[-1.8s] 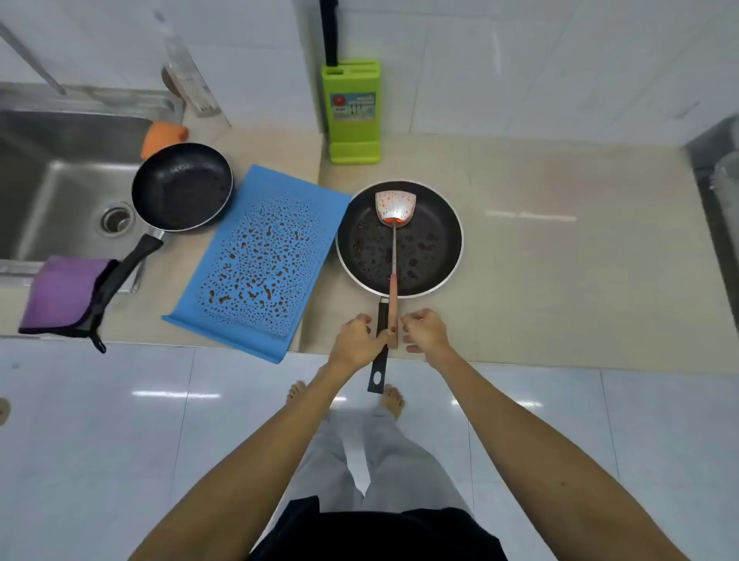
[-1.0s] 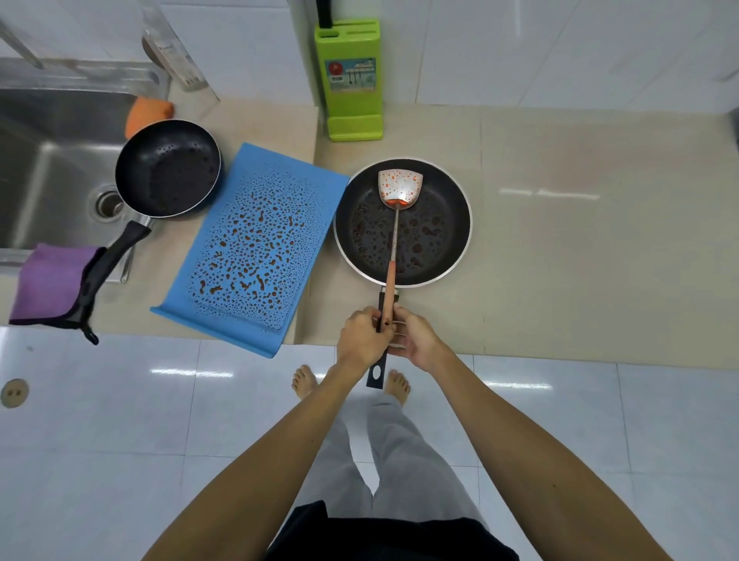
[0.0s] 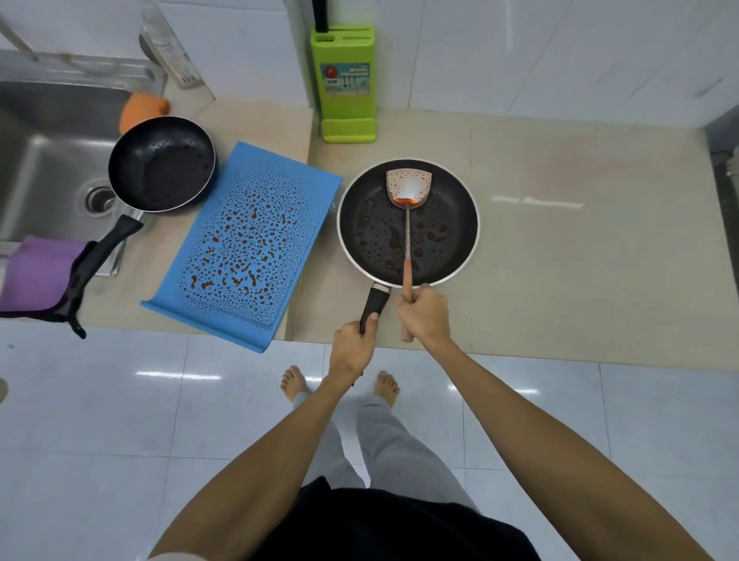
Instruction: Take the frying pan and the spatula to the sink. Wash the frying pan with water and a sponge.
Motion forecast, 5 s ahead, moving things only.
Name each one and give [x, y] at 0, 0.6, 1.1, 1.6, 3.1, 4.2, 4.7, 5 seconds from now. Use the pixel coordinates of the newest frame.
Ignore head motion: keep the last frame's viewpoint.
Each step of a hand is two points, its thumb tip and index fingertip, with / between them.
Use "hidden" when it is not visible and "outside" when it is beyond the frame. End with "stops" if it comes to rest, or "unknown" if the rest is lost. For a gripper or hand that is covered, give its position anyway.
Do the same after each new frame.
large purple frying pan with black interior: [408, 224] [368, 167] [75, 176] outside outside outside outside outside
metal spatula with wooden handle: [408, 236] [379, 191] [50, 198] outside outside outside outside outside
left hand: [374, 312]/[370, 344] [312, 284]/[299, 314] [9, 323]/[11, 344] outside outside outside outside outside
right hand: [401, 292]/[406, 302] [393, 264]/[406, 249] [149, 266]/[162, 257] outside [36, 201]/[39, 215] [97, 209]/[109, 215] outside outside

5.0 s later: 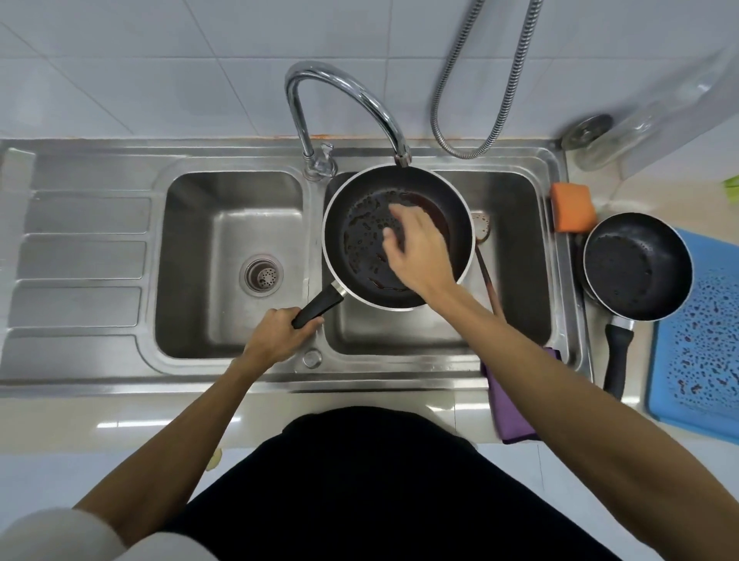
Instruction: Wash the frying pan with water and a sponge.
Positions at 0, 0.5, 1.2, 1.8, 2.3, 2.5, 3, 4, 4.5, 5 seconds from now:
large purple frying pan with black interior: [398, 237] [403, 230] [406, 233] [453, 255] [448, 214] [435, 215] [426, 226] [422, 216] [418, 226] [402, 231]
orange sponge: [573, 207] [573, 207] [573, 207] [565, 195] [561, 197] [570, 179] [368, 233] [352, 206] [356, 197] [404, 187]
left hand: [319, 319]/[301, 333] [316, 317]/[297, 326] [324, 321]/[302, 335] [362, 332]/[340, 340] [358, 296]/[340, 301] [347, 297]/[326, 302] [333, 316]/[309, 321] [325, 308]/[304, 311] [322, 314]/[300, 316] [307, 315]/[282, 317]
right hand: [390, 231]/[394, 210] [312, 178]/[330, 128] [325, 238]/[337, 201] [564, 207]/[586, 192] [554, 214]/[586, 192] [559, 184]/[584, 179] [369, 245]/[364, 225] [344, 214]/[344, 221] [349, 205]/[345, 217] [415, 200]/[413, 183]

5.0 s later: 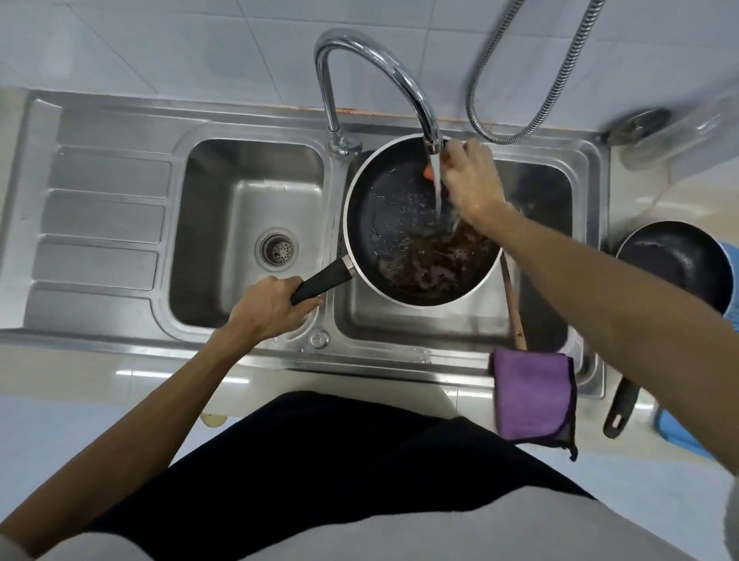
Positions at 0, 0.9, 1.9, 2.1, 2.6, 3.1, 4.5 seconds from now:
large purple frying pan with black interior: [425, 221] [420, 220] [424, 216] [434, 221] [430, 219] [429, 201] [416, 216]
orange sponge: [432, 172] [398, 166] [365, 197] [369, 198] [365, 192] [362, 179] [404, 159]
left hand: [319, 298]/[294, 297] [305, 280]/[286, 269] [315, 289]/[290, 284] [319, 296]/[296, 290] [318, 284]/[310, 277] [326, 267]/[321, 271] [326, 263]/[305, 271]
right hand: [442, 189]/[441, 170] [403, 170]/[406, 151] [330, 216]/[372, 194] [347, 231]/[368, 203] [346, 226]/[365, 200] [343, 214]/[363, 181] [406, 179]/[411, 157]

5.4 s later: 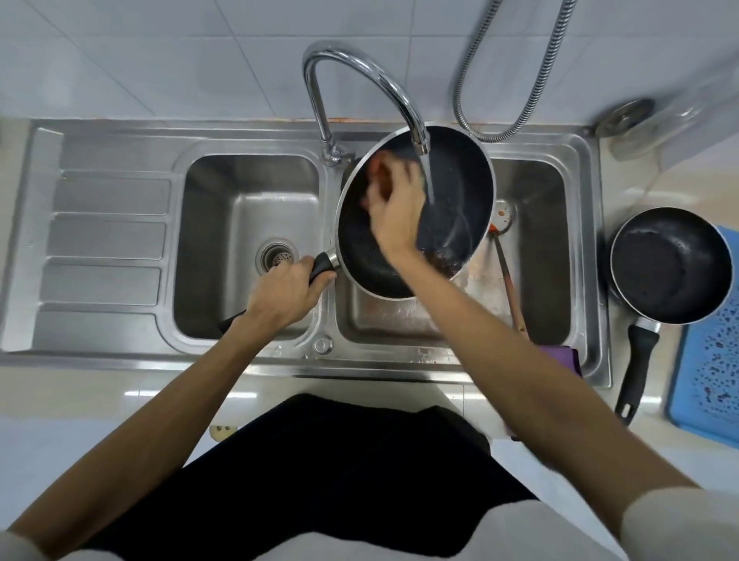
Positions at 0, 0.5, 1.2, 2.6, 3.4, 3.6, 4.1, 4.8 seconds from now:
large purple frying pan with black interior: [418, 213] [405, 207] [407, 203] [424, 214] [424, 233] [425, 245] [412, 248] [427, 238]
orange sponge: [379, 170] [439, 225] [435, 226] [398, 157] [405, 181] [408, 183] [445, 205] [498, 247]
left hand: [331, 268]/[306, 270] [320, 263]/[300, 268] [321, 262]/[300, 265] [339, 274]/[323, 286] [339, 287]/[323, 299] [338, 294]/[323, 302] [335, 285]/[318, 281] [357, 283]/[341, 299]
right hand: [378, 183]/[380, 161] [454, 245]/[448, 229] [444, 242]/[435, 232] [376, 198]/[392, 158] [404, 204]/[409, 177] [408, 188]/[418, 181] [462, 159]/[429, 188] [481, 217]/[474, 218]

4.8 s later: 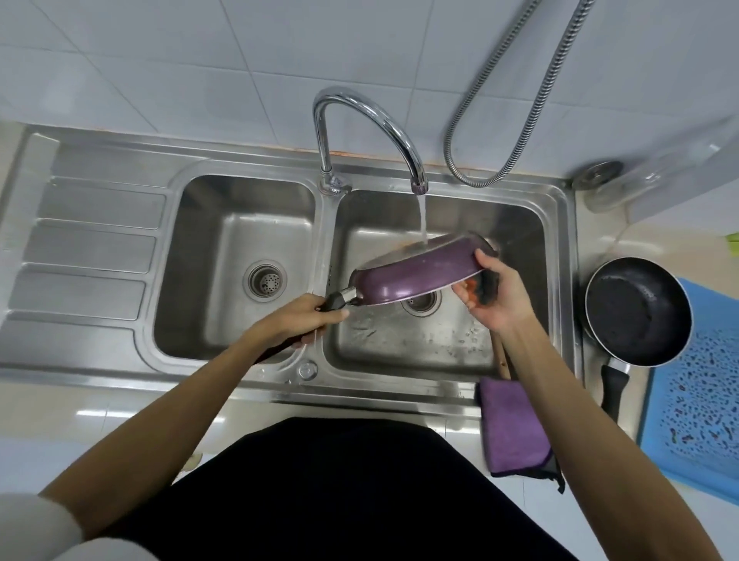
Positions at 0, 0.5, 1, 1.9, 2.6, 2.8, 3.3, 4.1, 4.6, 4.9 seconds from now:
large purple frying pan with black interior: [418, 271] [412, 277] [400, 257] [400, 296] [403, 295] [398, 292] [395, 290] [417, 256] [419, 259] [413, 261]
orange sponge: [485, 285] [470, 266] [357, 283] [382, 219] [367, 239] [389, 258] [422, 272] [584, 223] [591, 238] [591, 238]
left hand: [348, 310]/[331, 325] [353, 301]/[327, 320] [344, 293]/[323, 296] [333, 321]/[316, 310] [333, 325]/[317, 322] [333, 324]/[315, 325] [338, 320]/[318, 319] [352, 294]/[331, 317] [366, 311]/[354, 336] [365, 325]/[361, 348]
right hand: [470, 255]/[464, 256] [468, 268]/[472, 252] [378, 302]/[357, 271] [386, 222]/[379, 220] [371, 253]/[363, 230] [394, 265]/[385, 254] [421, 264]/[423, 270] [574, 229]/[616, 212] [395, 263]/[395, 243] [322, 223]/[338, 173]

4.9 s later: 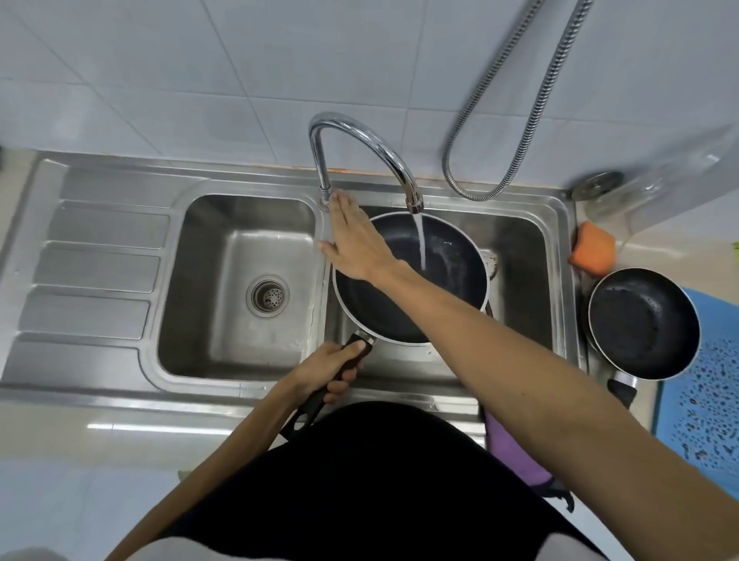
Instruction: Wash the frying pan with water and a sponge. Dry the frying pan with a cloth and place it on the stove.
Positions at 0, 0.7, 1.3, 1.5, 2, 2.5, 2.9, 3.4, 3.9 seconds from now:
large purple frying pan with black interior: [411, 278] [405, 279] [400, 277] [399, 286] [404, 326] [421, 329] [435, 334] [446, 321] [431, 303]
purple cloth with black edge: [516, 455] [516, 455] [516, 455] [516, 455] [516, 455] [525, 450] [520, 433] [537, 406] [488, 257]
left hand: [364, 342]/[361, 366] [359, 344]/[353, 367] [344, 340]/[337, 363] [340, 345]/[334, 368] [345, 368]/[319, 382] [355, 388]/[324, 404] [362, 395]/[329, 404] [369, 397]/[341, 418] [358, 411]/[332, 436]
right hand: [320, 241]/[335, 192] [345, 198]/[337, 181] [343, 262]/[356, 226] [388, 352]/[396, 306] [421, 328]/[418, 324] [490, 437]/[500, 420] [492, 439]/[511, 411] [550, 420]/[545, 405] [510, 240]/[497, 192]

